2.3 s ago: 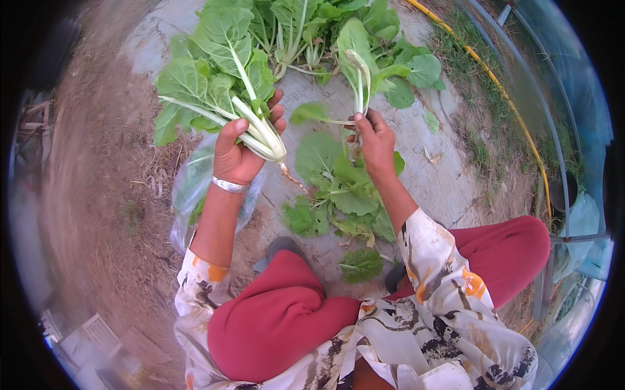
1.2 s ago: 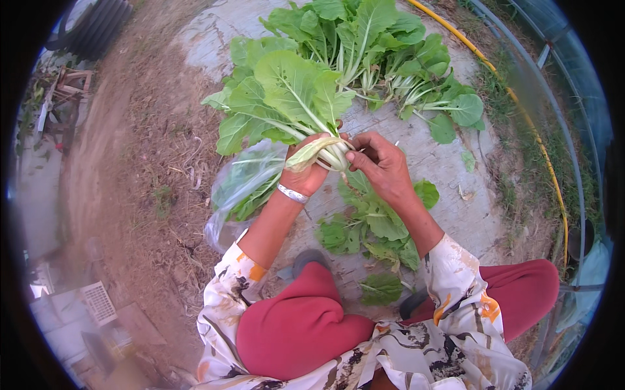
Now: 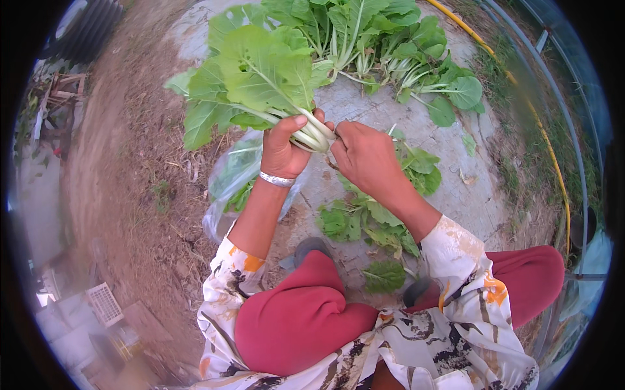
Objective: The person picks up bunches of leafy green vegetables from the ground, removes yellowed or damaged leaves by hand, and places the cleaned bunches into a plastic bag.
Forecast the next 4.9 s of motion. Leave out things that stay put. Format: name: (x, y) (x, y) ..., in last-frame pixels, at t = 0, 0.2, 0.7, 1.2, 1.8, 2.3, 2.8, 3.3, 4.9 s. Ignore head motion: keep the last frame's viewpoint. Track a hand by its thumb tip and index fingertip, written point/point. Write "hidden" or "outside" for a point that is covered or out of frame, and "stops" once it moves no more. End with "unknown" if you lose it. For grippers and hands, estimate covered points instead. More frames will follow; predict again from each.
bunch of bok choy: (256, 86) (260, 84) (245, 89) (258, 89) (232, 73) (244, 88) (259, 87) (285, 84) (242, 75)
yellowed leaf: (380, 123) (373, 126) (353, 132) stops
left hand: (299, 117)/(304, 101) (300, 119)/(308, 99) (265, 105)/(279, 91) (283, 113)/(301, 97) (304, 105)/(304, 88) (278, 96)/(285, 92) (276, 96)/(290, 95) (292, 99)/(310, 106) (250, 138)/(280, 99)
right hand: (339, 142)/(344, 135) (346, 135)/(346, 143) (367, 131)/(368, 122) (332, 142)/(330, 131) (365, 134)/(370, 140) (324, 140)/(330, 144) (308, 158)/(322, 152) (330, 168)/(332, 162) (328, 130)/(326, 123)

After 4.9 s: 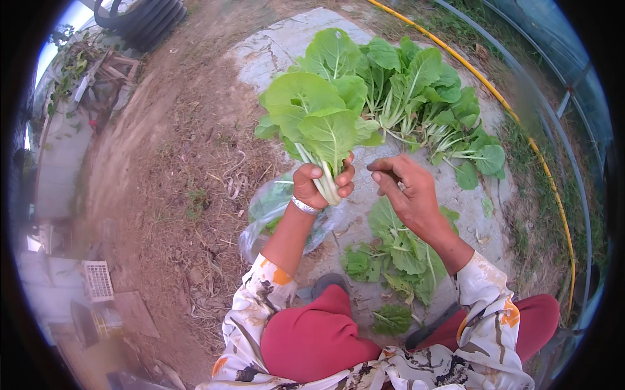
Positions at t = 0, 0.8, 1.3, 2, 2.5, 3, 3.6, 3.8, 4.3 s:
bunch of bok choy: (317, 117) (315, 114) (300, 112) (300, 124) (309, 120) (308, 131) (335, 142) (339, 137) (345, 129)
left hand: (314, 172)/(344, 145) (347, 172)/(344, 149) (334, 156)/(332, 142) (322, 164)/(341, 132) (324, 169)/(346, 135) (326, 163)/(336, 147) (372, 190)/(378, 170) (375, 186)/(375, 170) (373, 181)/(364, 159)
right hand: (380, 178)/(378, 173) (435, 172)/(436, 160) (455, 185)/(450, 176) (364, 189)/(367, 172) (402, 168)/(398, 167) (419, 185)/(411, 172) (386, 189)/(379, 185) (393, 184)/(399, 171) (405, 162)/(396, 146)

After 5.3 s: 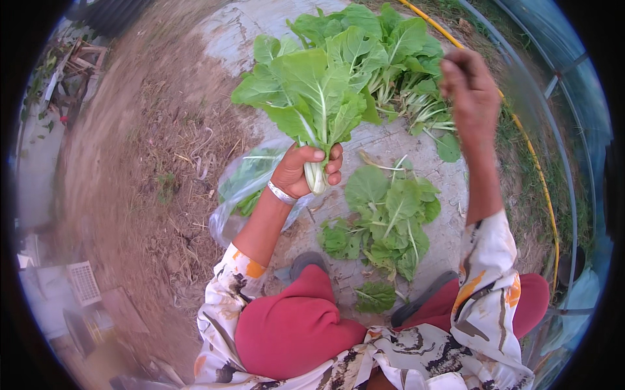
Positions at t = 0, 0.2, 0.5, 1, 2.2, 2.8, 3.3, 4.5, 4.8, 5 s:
bunch of bok choy: (308, 102) (306, 100) (300, 98) (347, 83) (243, 176) (246, 184) (251, 179) (273, 146) stops
clear plastic bag: (249, 187) (249, 187) (249, 187) (249, 187) (239, 233) (247, 172) (236, 177) (283, 142) stops
small bunch of bok choy: (463, 133) (463, 133) (463, 133) (463, 133) (463, 133) (463, 133) (463, 133) (463, 131) (477, 128) (533, 134)
left hand: (318, 153)/(337, 135) (306, 150)/(333, 134) (332, 168)/(342, 140) (363, 175)/(341, 134) (228, 171)/(229, 164) (231, 171)/(233, 171) (211, 174)/(217, 175) (266, 151)/(266, 131) (370, 157)/(370, 150) (409, 118)/(405, 114)
right hand: (427, 78)/(427, 74) (403, 143)/(408, 144) (369, 171)/(373, 123) (340, 155)/(342, 133) (300, 205)/(290, 175) (290, 172)/(273, 155) (287, 162)/(278, 150) (416, 118)/(428, 126) (463, 130)/(460, 135) (518, 148)/(512, 148)

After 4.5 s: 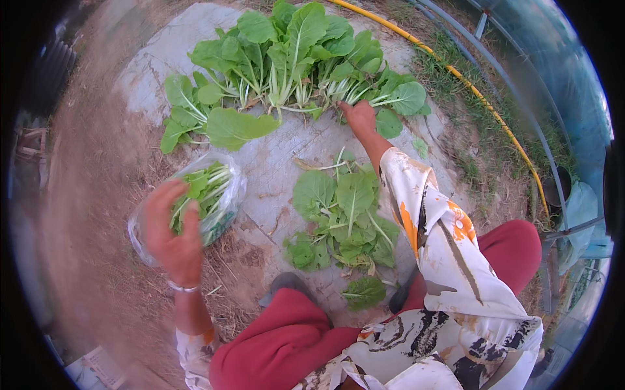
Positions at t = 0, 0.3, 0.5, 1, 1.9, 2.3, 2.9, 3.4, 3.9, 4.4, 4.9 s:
small bunch of bok choy: (395, 100) (407, 94) (473, 80) (528, 118) (435, 63) (318, 79) (271, 83) (260, 89) (270, 76) (254, 77) (287, 59)
single green leaf: hidden hidden hidden hidden hidden hidden (273, 64) (378, 63) hidden hidden hidden
left hand: (188, 207)/(179, 190) (290, 174)/(290, 166) (324, 113)/(319, 111) (345, 38)/(343, 42) (397, 97)/(391, 88) (318, 123)/(308, 107) (298, 114)/(293, 108) (284, 115)/(284, 105) (289, 125)/(290, 97) (299, 105)/(291, 96) (306, 108)/(312, 80)
right hand: (343, 105)/(357, 107) (391, 101)/(391, 108) (457, 101)/(451, 103) (512, 121)/(504, 120) (395, 126)/(384, 114) (325, 143)/(330, 130) (322, 119)/(325, 113) (351, 115)/(354, 118) (317, 138)/(317, 126) (310, 147)/(314, 142) (312, 154)/(314, 154)

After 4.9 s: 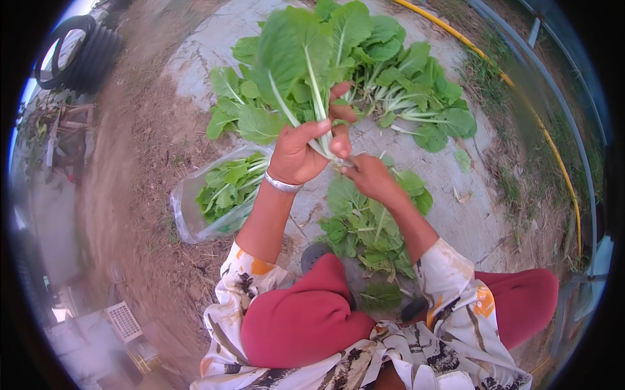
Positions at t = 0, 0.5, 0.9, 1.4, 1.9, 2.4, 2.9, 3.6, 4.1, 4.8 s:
small bunch of bok choy: (303, 83) (296, 106) (324, 102) (339, 107) (343, 106) (342, 103) (327, 107) (261, 104) (289, 103) (302, 107)
bok choy plant with root: hidden hidden (446, 122) (446, 122) (446, 122) (446, 122) (446, 122) (446, 122) (453, 117) (478, 86)
single green leaf: hidden hidden hidden hidden hidden hidden (396, 103) (307, 216) stops
left hand: (330, 124)/(342, 91) (275, 151)/(347, 130) (296, 115)/(339, 131) (299, 122)/(337, 120) (312, 124)/(334, 111) (336, 127)/(347, 122) (339, 131)/(330, 108) (278, 119)/(284, 95) (305, 133)/(318, 108) (324, 132)/(331, 112)
right hand: (348, 159)/(351, 158) (361, 125)/(356, 118) (353, 114)/(347, 113) (342, 141)/(349, 123) (363, 127)/(359, 121) (368, 121)/(369, 120) (370, 117)/(369, 123) (377, 151)/(376, 151) (420, 116)/(418, 120) (443, 127)/(444, 113)

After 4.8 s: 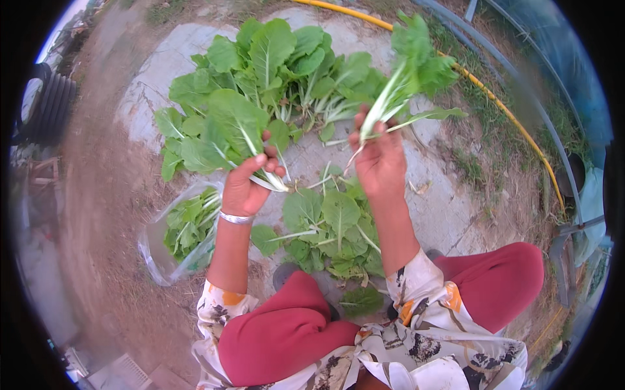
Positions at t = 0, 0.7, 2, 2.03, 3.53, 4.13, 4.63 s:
small bunch of bok choy: (236, 136) (235, 131) (209, 126) (208, 128) (237, 133) (204, 129) (250, 122)
bok choy plant with root: (405, 78) (231, 110) (188, 122) (188, 124) (217, 137) (191, 126) hidden
small green leaf: hidden hidden (396, 165) (389, 177) hidden (372, 205) (372, 205)
small bok choy plant: hidden hidden (348, 109) (348, 109) (348, 109) (348, 109) (314, 103)
left hand: (260, 157)/(267, 134) (267, 160)/(267, 134) (239, 142)/(235, 124) (238, 141)/(233, 122) (259, 162)/(279, 133) (260, 146)/(250, 125) (296, 154)/(288, 144)
right hand: (381, 126)/(381, 111) (279, 174)/(283, 136) (346, 143)/(339, 148) (353, 142)/(343, 148) (283, 200)/(290, 191) (307, 187)/(300, 157) (327, 134)/(319, 132)

